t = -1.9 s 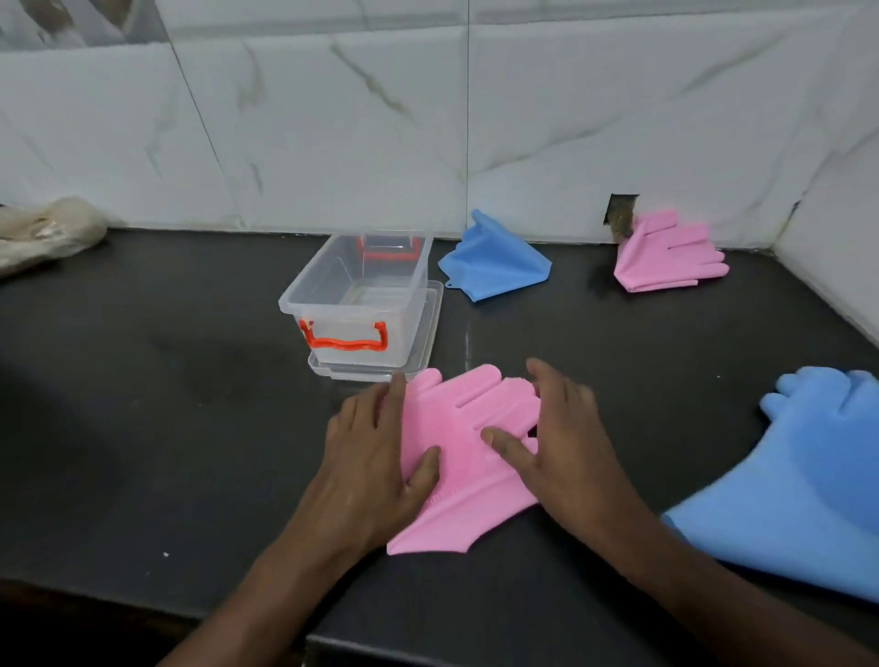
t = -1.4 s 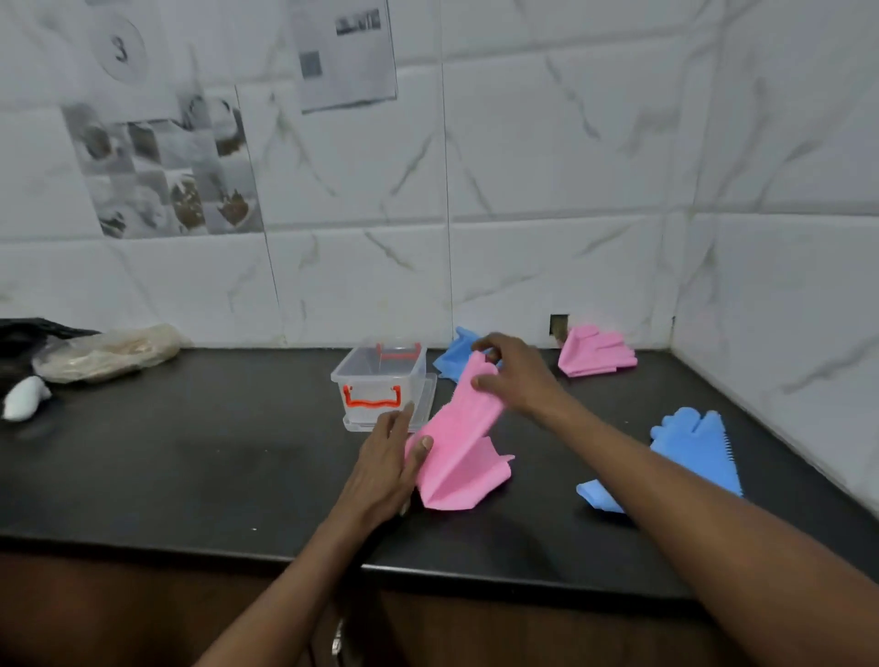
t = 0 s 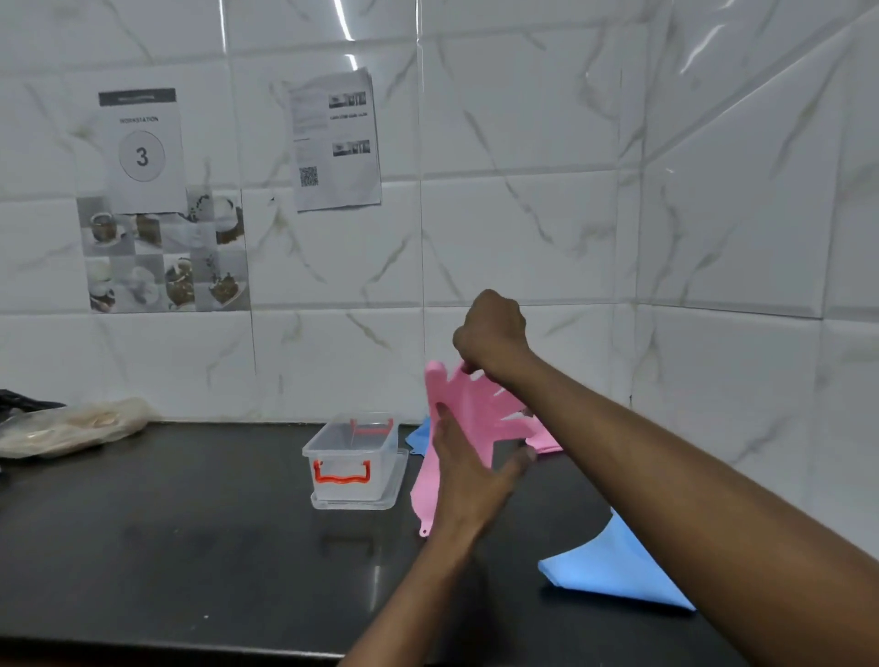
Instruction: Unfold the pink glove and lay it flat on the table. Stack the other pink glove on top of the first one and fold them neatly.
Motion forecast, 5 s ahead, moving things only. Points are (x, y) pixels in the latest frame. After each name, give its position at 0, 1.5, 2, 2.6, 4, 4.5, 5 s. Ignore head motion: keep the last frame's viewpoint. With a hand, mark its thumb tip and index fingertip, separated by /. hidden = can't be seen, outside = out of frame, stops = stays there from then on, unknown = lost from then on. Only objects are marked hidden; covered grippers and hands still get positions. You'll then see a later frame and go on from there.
pink silicone glove: (460, 433) (447, 560) (453, 556) (448, 558) (454, 567) stops
blue silicone glove: (618, 567) (618, 567) (618, 567) (618, 567) (637, 540) (625, 537) (627, 541)
left hand: (532, 444)/(447, 395) (363, 537)/(354, 527) (343, 522)/(331, 500) (361, 528)/(366, 536) (422, 550)/(422, 530) (437, 576)/(431, 522) (413, 530)/(422, 524)
right hand: (477, 342)/(474, 335) (535, 547)/(552, 533) (558, 544)/(549, 535) (550, 543)/(543, 532) (605, 563)/(611, 574) (613, 529)/(609, 493) (521, 471)/(522, 448)

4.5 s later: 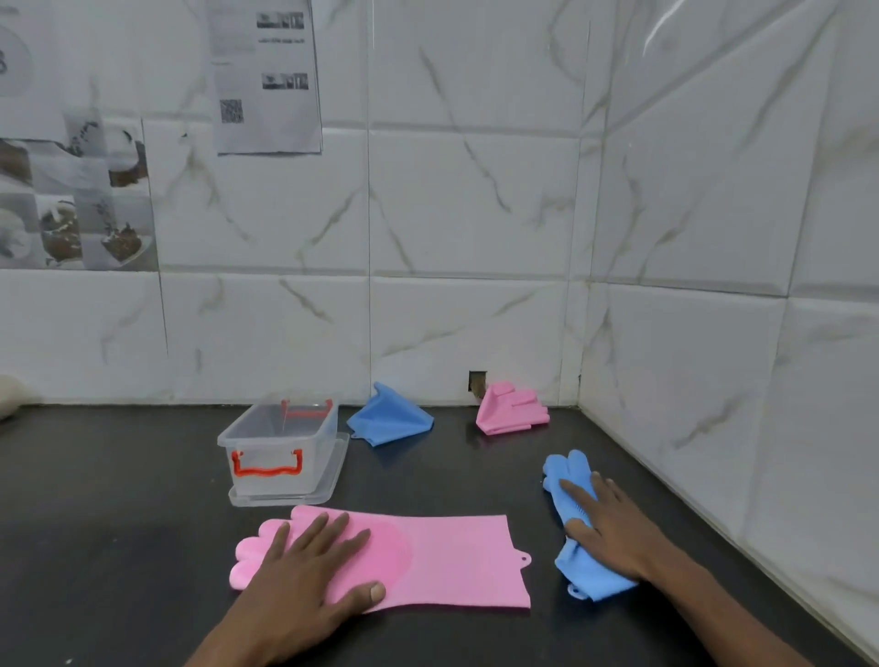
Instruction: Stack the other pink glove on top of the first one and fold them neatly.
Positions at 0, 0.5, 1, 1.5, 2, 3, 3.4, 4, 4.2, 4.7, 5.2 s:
pink silicone glove: (510, 410) (510, 410) (509, 407) (492, 406) (428, 475) (441, 424) (438, 462) (434, 516) (426, 520) (389, 547) (393, 552)
blue silicone glove: (588, 529) (607, 558) stops
left hand: (379, 584)/(373, 518) (350, 532)/(362, 521) (349, 527)/(362, 525) (351, 531)/(354, 504) (381, 418)/(437, 425) (388, 424)/(458, 451) unknown
right hand: (568, 515)/(563, 476) (473, 456)/(473, 430) (483, 413)/(487, 406) (511, 360)/(519, 352) (486, 514)/(475, 520) (445, 409)/(455, 404) (498, 431)/(500, 449) (520, 453)/(518, 457) (497, 437)/(497, 436) (513, 568)/(497, 570) (490, 542)/(523, 534)

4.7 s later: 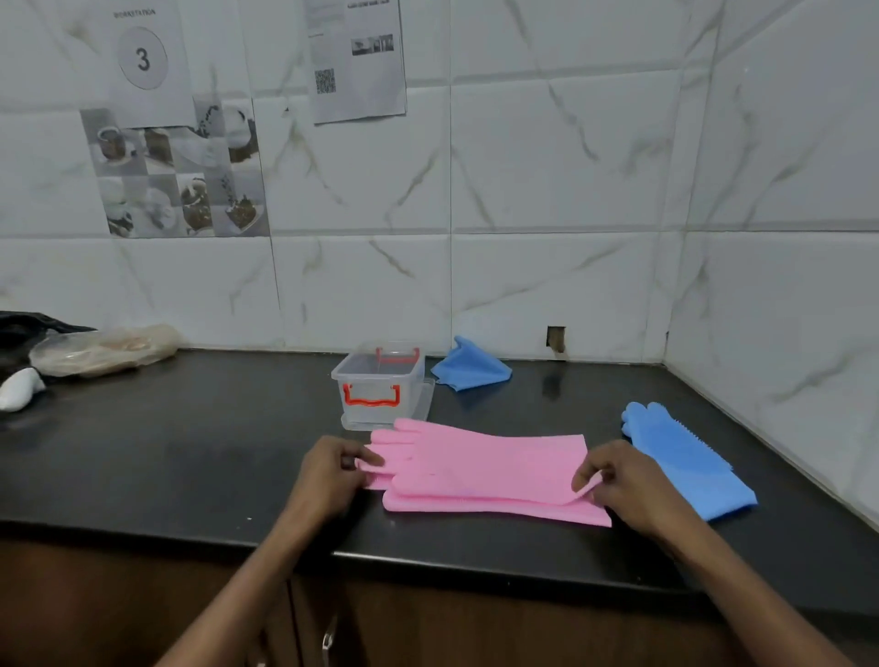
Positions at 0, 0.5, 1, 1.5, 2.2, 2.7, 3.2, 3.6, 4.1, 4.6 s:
pink silicone glove: (474, 506) (474, 506) (474, 506) (474, 506) (474, 506) (480, 493) (465, 503) (532, 508) (466, 514) (467, 514)
pink silicone glove: (481, 465) (484, 470) (474, 463) (474, 474) (473, 463) (471, 461) (472, 462) (492, 463) (466, 487) (471, 479)
left hand: (365, 481)/(382, 470) (373, 451)/(361, 446) (351, 411)/(352, 418) (346, 434)/(355, 435) (531, 504)/(542, 484) (541, 493)/(530, 493) (564, 482)/(553, 476) (520, 490)/(553, 471) (522, 411)/(518, 435) (526, 436)/(519, 423)
right hand: (593, 495)/(579, 494) (571, 474)/(603, 467) (561, 461)/(570, 439) (567, 470)/(586, 458) (584, 470)/(598, 455) (594, 451)/(617, 447) (572, 470)/(595, 464) (605, 455)/(617, 447) (499, 467)/(494, 394) (497, 478)/(495, 409)

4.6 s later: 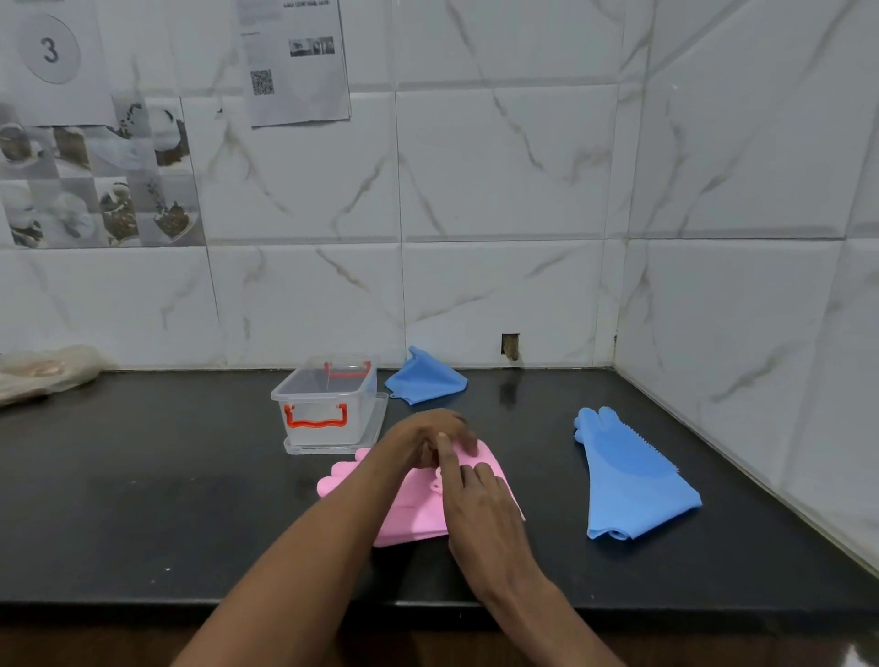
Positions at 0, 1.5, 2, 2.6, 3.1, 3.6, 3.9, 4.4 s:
pink silicone glove: (419, 538) (412, 544) (422, 543) (424, 540) (424, 539) (452, 540) (430, 536) (365, 531)
pink silicone glove: (423, 499) (424, 504) (440, 501) (432, 510) (434, 501) (450, 498) (439, 500) (368, 492)
left hand: (480, 449)/(473, 435) (417, 430)/(407, 442) (436, 449)/(435, 456) (444, 449)/(438, 445) (429, 455)/(428, 460) (429, 451)/(436, 417) (435, 473)/(442, 473) (421, 443)/(407, 455)
right hand: (448, 498)/(444, 425) (471, 495)/(500, 503) (493, 451)/(487, 453) (455, 483)/(467, 444) (469, 516)/(485, 470) (487, 515)/(479, 488) (467, 458)/(507, 464) (358, 488)/(392, 407)

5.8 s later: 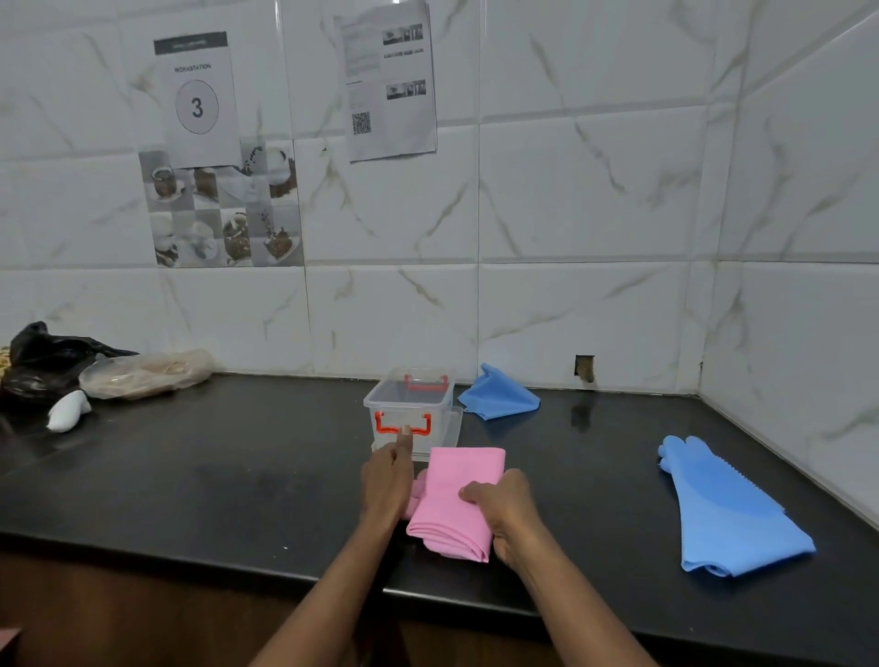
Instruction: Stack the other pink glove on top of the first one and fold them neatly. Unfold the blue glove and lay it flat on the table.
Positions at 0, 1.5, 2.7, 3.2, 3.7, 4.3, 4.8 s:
pink silicone glove: (450, 534) (422, 502) (409, 512) stops
pink silicone glove: (456, 498) (428, 476) (414, 481) stops
blue silicone glove: (728, 512) (728, 512) (669, 372) (622, 384) (607, 375) (612, 538) (605, 523)
left hand: (407, 428)/(421, 459) (487, 520)/(488, 470) (502, 514)/(504, 485) (555, 474)/(557, 453) (495, 450)/(601, 504) (497, 463)/(506, 475) (494, 478)/(472, 471)
right hand: (462, 494)/(485, 482) (511, 480)/(510, 462) (681, 293)/(673, 306) (627, 283)/(618, 290) (610, 261)/(597, 266) (747, 518)/(750, 539) (679, 503)/(719, 482)

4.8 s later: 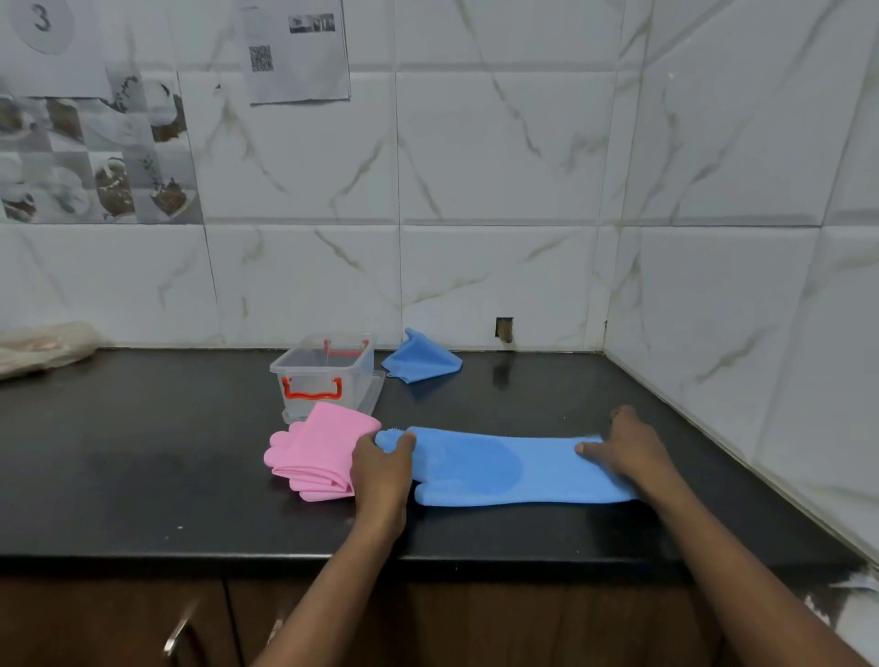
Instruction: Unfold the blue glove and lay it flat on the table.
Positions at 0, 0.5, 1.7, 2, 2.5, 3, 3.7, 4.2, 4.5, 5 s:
blue silicone glove: (420, 359) (420, 359) (420, 359) (420, 359) (423, 350) (453, 302) (529, 378) (503, 382) (517, 409) (507, 461)
left hand: (408, 436)/(388, 432) (495, 487)/(494, 464) (489, 459)/(489, 432) (472, 445)/(465, 459) (462, 454)/(468, 457) (464, 451)/(463, 457) (419, 371)/(486, 364) (460, 362)/(484, 348) (378, 353)/(426, 353) (407, 436)/(401, 441)
right hand: (577, 445)/(611, 424) (601, 447)/(613, 441) (520, 465)/(533, 433) (454, 386)/(447, 374) (418, 380)/(427, 380) (491, 244)/(497, 253) (588, 341)/(564, 337) (569, 431)/(552, 431) (603, 410)/(605, 406) (591, 458)/(597, 459)

